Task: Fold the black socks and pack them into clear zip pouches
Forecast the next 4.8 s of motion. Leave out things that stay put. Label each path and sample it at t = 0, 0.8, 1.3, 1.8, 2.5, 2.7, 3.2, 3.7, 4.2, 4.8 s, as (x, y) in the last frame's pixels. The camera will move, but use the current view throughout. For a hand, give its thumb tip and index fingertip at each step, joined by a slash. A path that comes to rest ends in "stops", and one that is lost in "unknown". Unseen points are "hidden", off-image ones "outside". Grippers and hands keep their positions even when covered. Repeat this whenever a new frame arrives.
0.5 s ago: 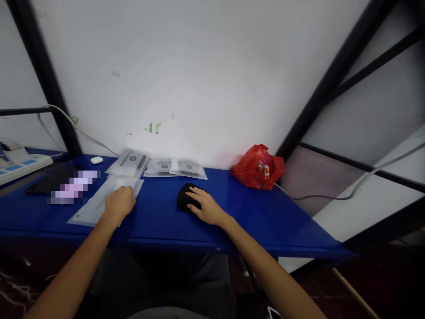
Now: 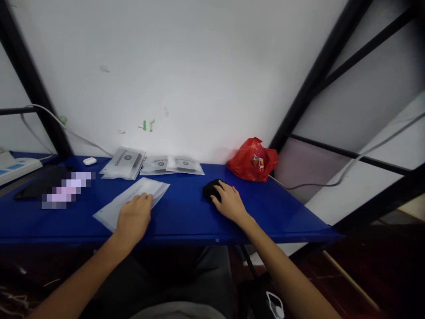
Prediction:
folded black sock: (212, 190) (221, 193) (216, 191) (212, 189) (210, 186) (199, 186) (183, 194) (182, 195) (181, 196) hidden
frosted zip pouch with logo: (133, 199) (177, 186) (175, 184) (172, 185) (173, 183) (173, 183) (176, 179) (186, 187) (182, 188) (178, 188)
left hand: (145, 202)/(149, 202) (160, 191)/(167, 189) (158, 190)/(164, 187) (158, 191)/(162, 187) (157, 187)/(163, 185) (162, 185)/(166, 184) (173, 184)/(176, 185) (178, 192)/(185, 190) (170, 193)/(177, 188) (171, 202)/(175, 198)
right hand: (212, 195)/(212, 186) (187, 202)/(178, 192) (214, 209)/(215, 191) (216, 199)/(211, 191) (221, 192)/(210, 178) (210, 193)/(198, 176) (192, 196)/(179, 185) (179, 194)/(172, 189) (181, 214)/(176, 205) (190, 204)/(185, 199)

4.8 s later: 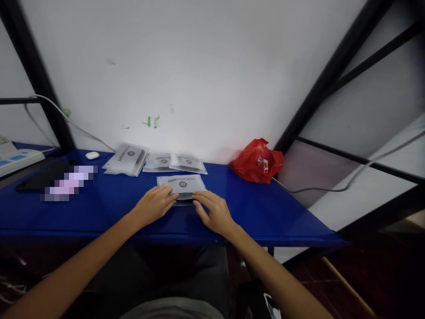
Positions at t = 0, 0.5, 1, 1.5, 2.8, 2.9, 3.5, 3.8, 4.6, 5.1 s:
frosted zip pouch with logo: (182, 187) (181, 187) (175, 189) (172, 187) (177, 189) (177, 189) (179, 183) (179, 188) stops
left hand: (174, 201)/(178, 197) (162, 203)/(166, 205) (167, 188)/(169, 186) (162, 190)/(163, 192) (162, 192)/(163, 194) (165, 192)/(168, 196) (160, 188)/(162, 186) (149, 192)/(150, 187) (147, 193)/(149, 188) (152, 192)/(154, 182)
right hand: (194, 203)/(188, 198) (193, 209)/(193, 206) (182, 194)/(179, 194) (181, 194)/(178, 194) (194, 194)/(188, 194) (190, 196)/(185, 195) (202, 191)/(200, 189) (210, 198)/(209, 190) (210, 197)/(209, 190) (206, 193)/(204, 194)

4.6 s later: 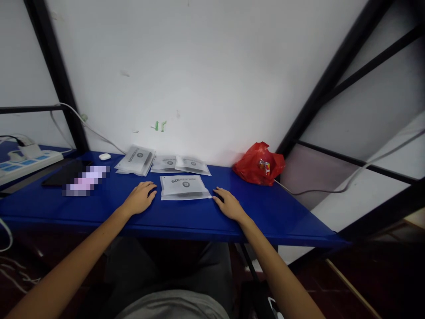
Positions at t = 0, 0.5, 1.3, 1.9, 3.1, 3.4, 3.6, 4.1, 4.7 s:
frosted zip pouch with logo: (184, 187) (184, 187) (168, 197) (157, 198) (111, 193) (111, 192) stops
frosted zip pouch with logo: (193, 165) (193, 165) (193, 165) (193, 165) (193, 165) (191, 165) (191, 165) (190, 177) (181, 188)
left hand: (156, 191)/(157, 187) (160, 189)/(161, 181) (183, 191)/(185, 182) (175, 196)/(175, 187) (135, 182)/(136, 179) (137, 184)/(139, 181) (137, 183)/(139, 180) (135, 183)/(138, 179) (164, 198)/(169, 200)
right hand: (214, 197)/(213, 190) (210, 193)/(208, 194) (194, 185)/(193, 184) (198, 188)/(196, 187) (195, 183)/(195, 177) (192, 175)/(192, 171) (192, 171)/(190, 170) (191, 189)/(187, 190) (197, 201)/(193, 197)

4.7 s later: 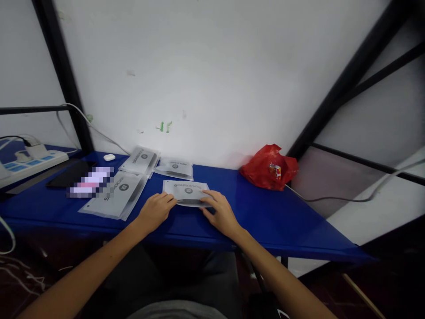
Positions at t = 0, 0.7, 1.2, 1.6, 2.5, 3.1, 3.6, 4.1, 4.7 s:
frosted zip pouch with logo: (186, 192) (186, 192) (176, 188) (180, 189) (189, 188) (190, 198) (198, 207) (199, 210) (140, 181)
left hand: (169, 202)/(174, 205) (164, 195)/(166, 198) (201, 204)/(199, 205) (182, 200)/(183, 202) (159, 193)/(160, 196) (187, 193)/(187, 188) (191, 193)/(186, 201) (170, 191)/(173, 194) (150, 157)/(146, 150)
right hand: (204, 207)/(200, 202) (212, 204)/(208, 205) (204, 203)/(200, 205) (205, 204)/(199, 207) (218, 194)/(214, 196) (212, 204)/(208, 201) (202, 201)/(201, 194) (203, 200)/(199, 193) (222, 197)/(219, 195)

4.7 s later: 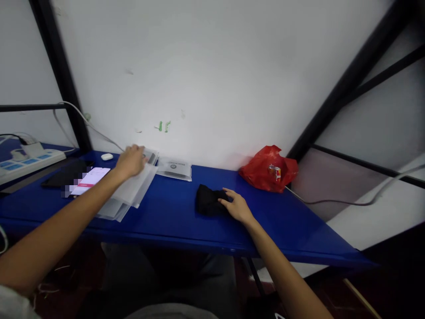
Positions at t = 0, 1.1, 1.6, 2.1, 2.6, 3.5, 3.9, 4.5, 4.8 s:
black sock: (211, 200) (194, 197) (194, 197) (194, 197) (185, 193) (189, 211) (189, 205) (197, 202) (196, 199)
left hand: (147, 157)/(143, 150) (172, 195)/(171, 187) (173, 196)/(171, 188) (177, 193)/(182, 184) (201, 210)/(196, 205) (173, 186)/(170, 181) (176, 196)/(173, 197) (175, 195)/(175, 192) (172, 191)/(172, 191)
right hand: (220, 198)/(217, 196) (218, 198)/(219, 191) (218, 198)/(219, 190) (218, 198)/(219, 191) (219, 198)/(219, 191) (222, 193)/(219, 191) (199, 219)/(197, 210) (220, 199)/(219, 194) (221, 196)/(219, 194)

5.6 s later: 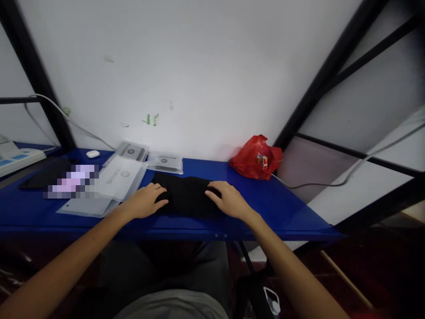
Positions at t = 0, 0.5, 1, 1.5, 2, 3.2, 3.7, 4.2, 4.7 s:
black sock: (186, 195) (188, 187) (187, 188) (188, 189) (189, 200) (189, 197) (188, 194) stops
left hand: (167, 200)/(168, 193) (168, 191)/(167, 185) (171, 186)/(171, 185) (166, 190)/(165, 189) (176, 190)/(169, 179) (173, 194)/(174, 194) (156, 215)/(162, 205) (152, 208)/(157, 208) (154, 195)/(154, 194)
right hand: (207, 193)/(205, 188) (207, 192)/(206, 190) (203, 195)/(201, 189) (214, 195)/(216, 196) (209, 191)/(212, 183) (207, 203)/(205, 201) (215, 215)/(207, 211) (206, 221)/(205, 217) (210, 197)/(209, 203)

